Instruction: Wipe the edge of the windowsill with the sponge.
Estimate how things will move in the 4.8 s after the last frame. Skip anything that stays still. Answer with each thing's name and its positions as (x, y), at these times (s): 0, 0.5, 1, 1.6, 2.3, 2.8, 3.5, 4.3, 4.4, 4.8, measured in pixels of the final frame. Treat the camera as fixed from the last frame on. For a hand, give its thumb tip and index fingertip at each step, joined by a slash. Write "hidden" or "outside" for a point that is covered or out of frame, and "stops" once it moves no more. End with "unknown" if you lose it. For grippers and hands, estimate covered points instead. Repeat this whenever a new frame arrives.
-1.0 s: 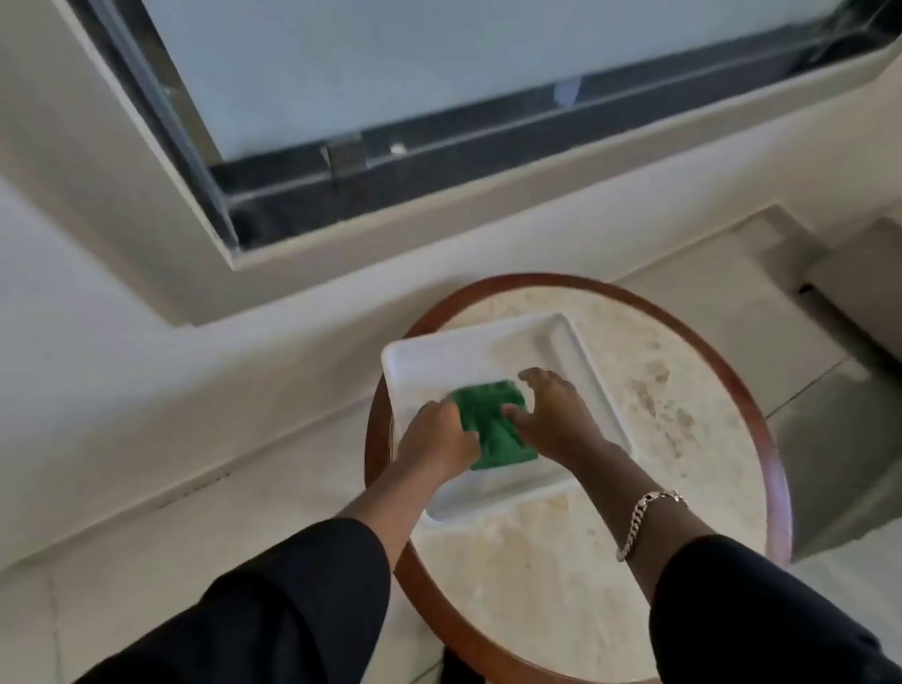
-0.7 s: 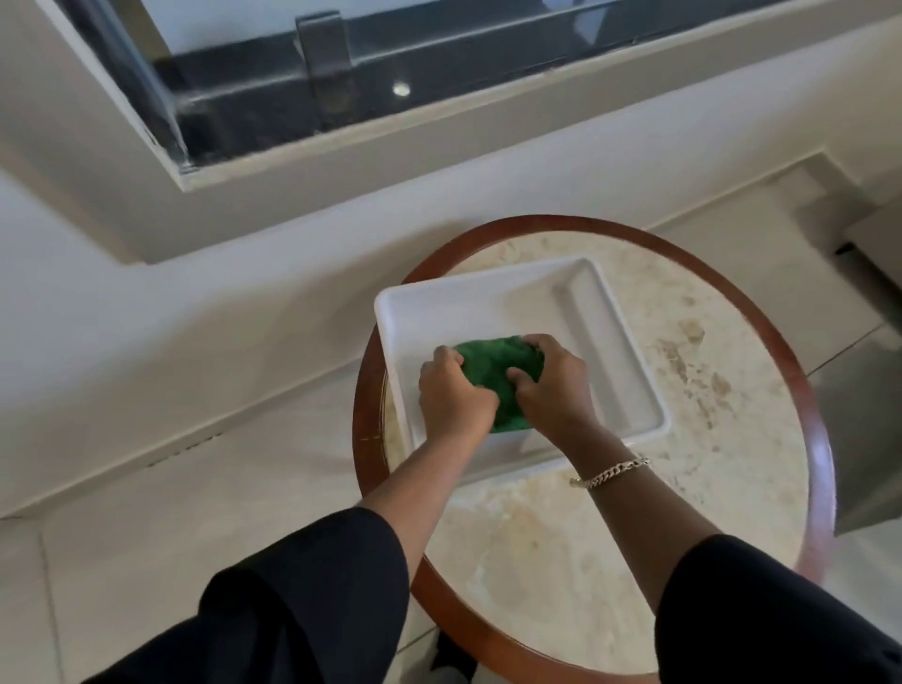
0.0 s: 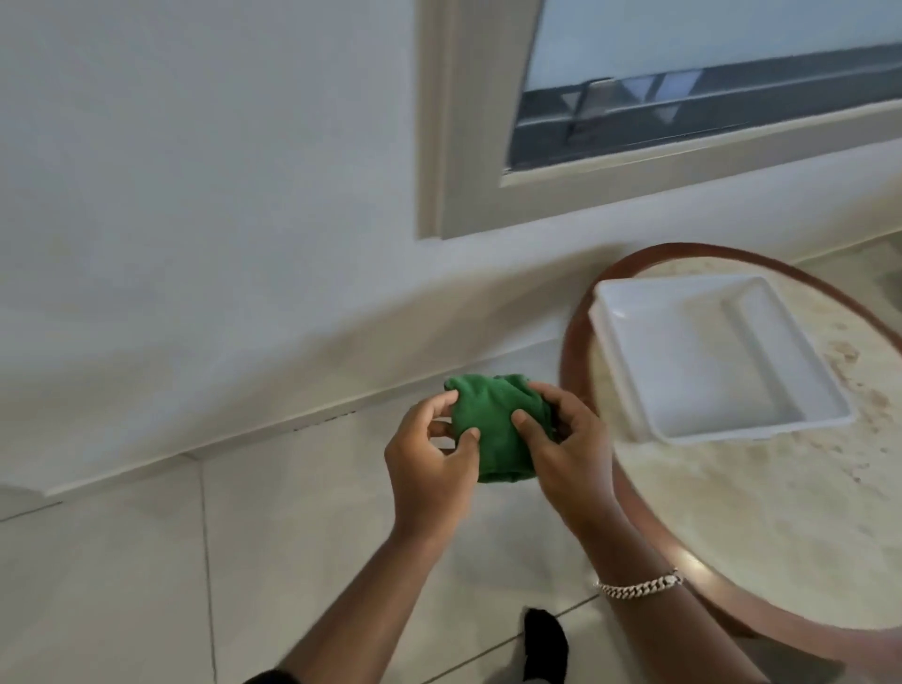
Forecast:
green folded cleaning cloth (sponge): (498, 426) (347, 489) (339, 455) (349, 437) (333, 438) (370, 432) (305, 449) (344, 433) (363, 427) (351, 434)
left hand: (473, 431)/(458, 393) (329, 495)/(319, 472) (290, 482)/(283, 454) (292, 479)/(273, 452) (294, 478)/(274, 451) (294, 480)/(275, 451) (286, 486)/(270, 455) stops
right hand: (518, 419)/(525, 387) (359, 481)/(361, 463) (348, 440)/(349, 427) (336, 442)/(346, 423) (319, 444)/(325, 426) (354, 434)/(361, 417) (283, 453)/(291, 439) (334, 440)/(329, 424) (352, 434)/(350, 417) (335, 439)/(345, 419)

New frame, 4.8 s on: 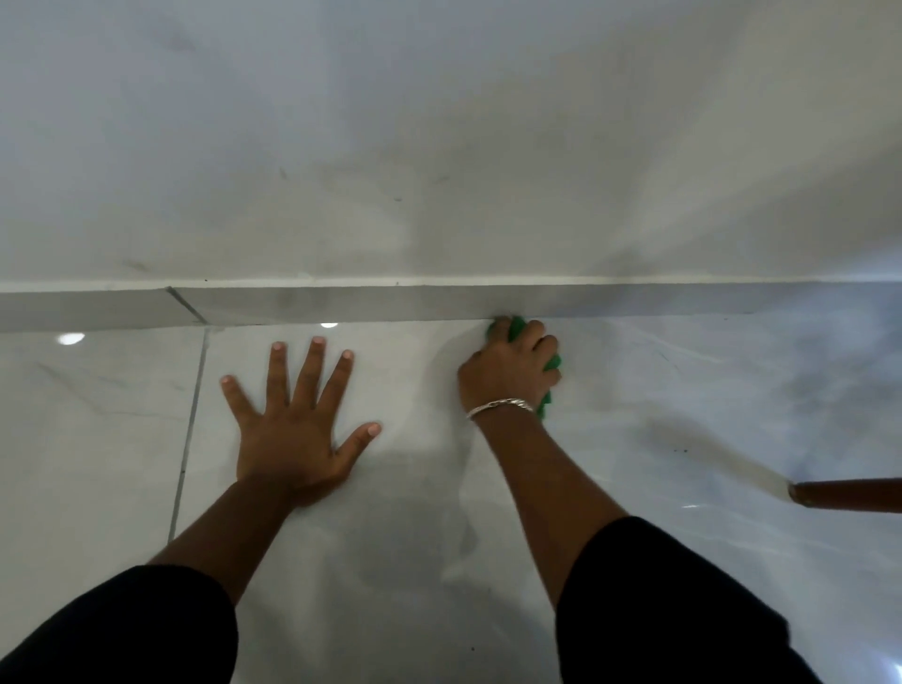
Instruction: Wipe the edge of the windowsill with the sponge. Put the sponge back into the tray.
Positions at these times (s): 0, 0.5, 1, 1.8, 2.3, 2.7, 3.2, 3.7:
green folded cleaning cloth (sponge): (521, 361) (624, 352) (443, 360) (452, 351) (595, 423) hidden hidden hidden
left hand: (374, 424)/(344, 353) (372, 424)/(344, 353) (373, 422)/(342, 352) (361, 399)/(337, 347) (614, 331)/(599, 341) unknown
right hand: (487, 360)/(511, 327) (597, 363)/(603, 326) (412, 374)/(424, 338) (429, 366)/(431, 340) (705, 416)/(709, 262) unknown

